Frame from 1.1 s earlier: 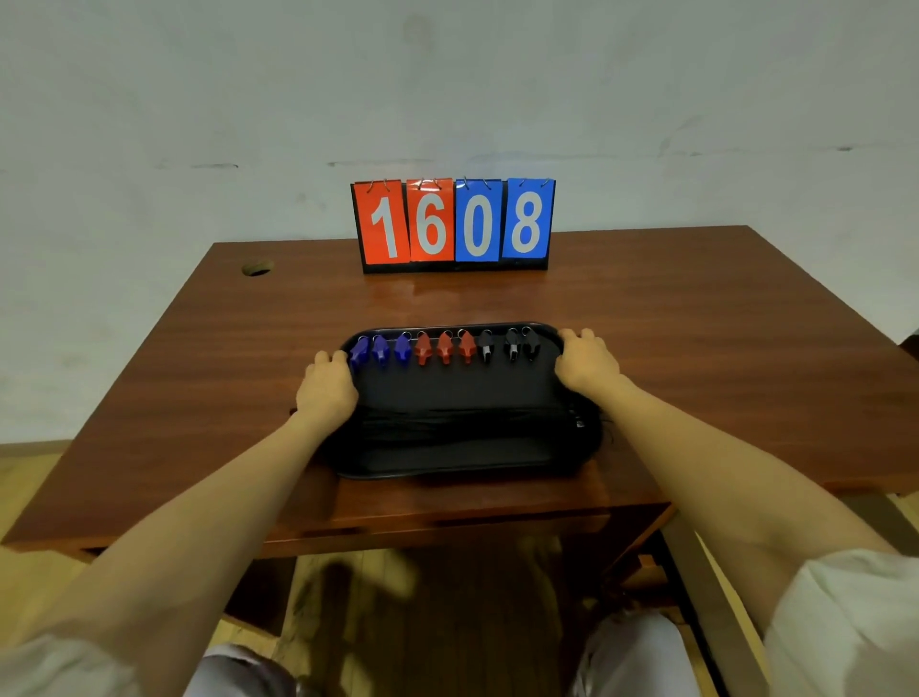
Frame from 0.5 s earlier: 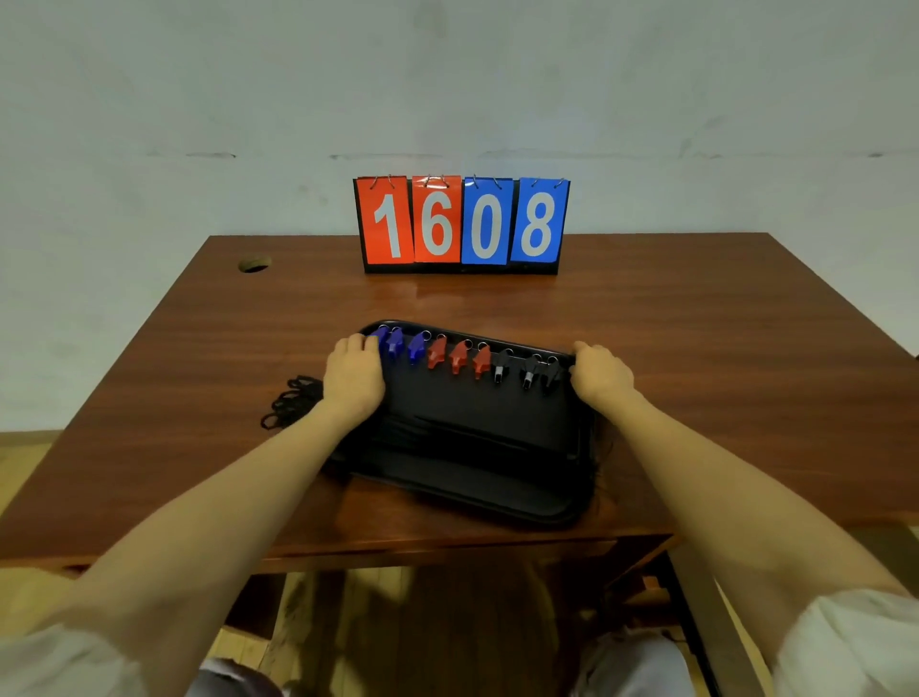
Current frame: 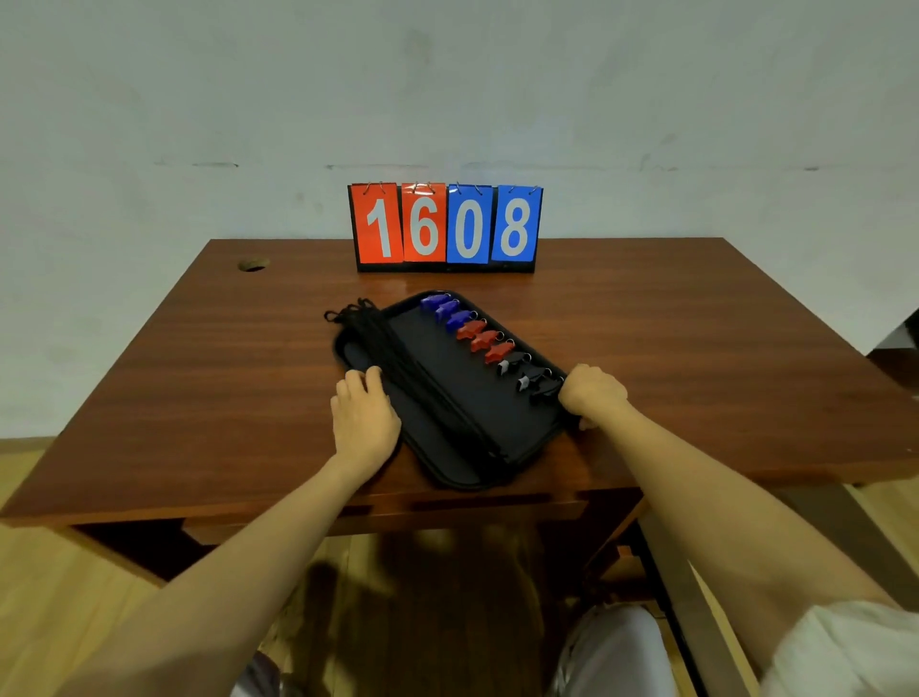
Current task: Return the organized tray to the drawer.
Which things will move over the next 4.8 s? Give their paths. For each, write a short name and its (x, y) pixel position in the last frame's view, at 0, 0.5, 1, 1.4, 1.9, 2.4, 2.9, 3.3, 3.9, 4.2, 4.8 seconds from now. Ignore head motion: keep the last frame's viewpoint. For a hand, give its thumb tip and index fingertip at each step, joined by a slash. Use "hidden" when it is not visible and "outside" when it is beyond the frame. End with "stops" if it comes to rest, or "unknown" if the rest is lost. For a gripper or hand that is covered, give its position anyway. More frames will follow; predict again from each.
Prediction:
black tray with whistles and lanyards: (452, 385) (456, 384) (450, 400) (477, 409) (635, 475) (860, 640) outside outside (875, 691) (845, 641) (798, 604)
left hand: (383, 399)/(373, 374) (374, 407)/(367, 388) (364, 394)/(367, 371) (392, 400)/(389, 406) (531, 445)/(529, 436) (729, 592)/(715, 545) outside/(787, 676) outside (794, 665)/(787, 659) (775, 618)/(775, 619) (750, 594)/(738, 591)
right hand: (577, 389)/(581, 397) (572, 397)/(579, 404) (550, 385)/(542, 398) (567, 394)/(564, 385) (745, 474)/(740, 454) outside outside outside outside outside outside

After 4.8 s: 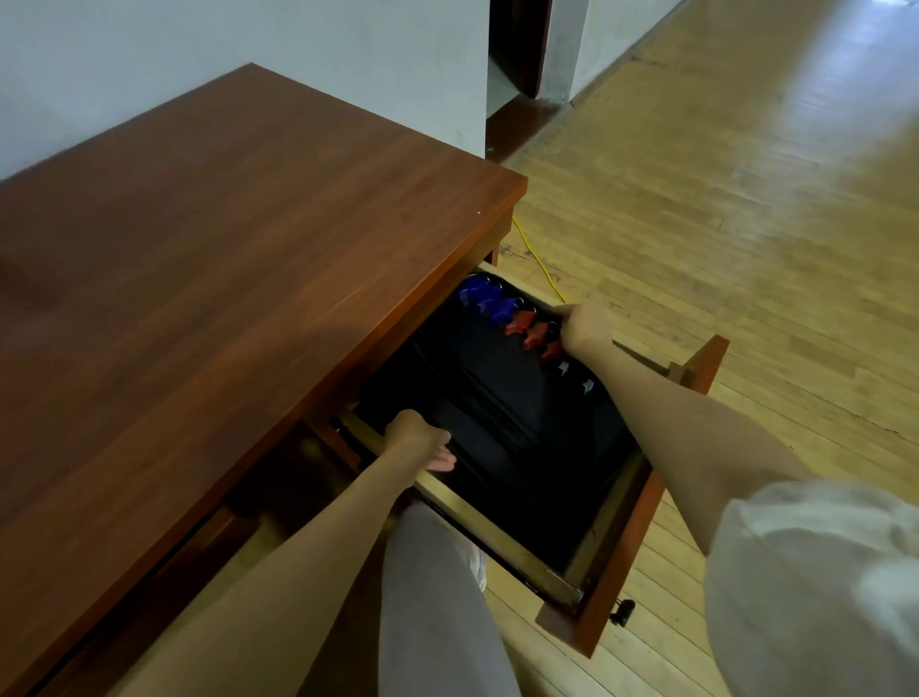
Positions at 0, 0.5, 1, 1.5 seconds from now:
left hand: (449, 442)/(445, 443) (444, 450)/(443, 452) (468, 458)/(469, 436) (468, 467)/(472, 449)
right hand: (575, 326)/(554, 313) (566, 336)/(547, 324) (550, 346)/(537, 337) (548, 356)/(535, 340)

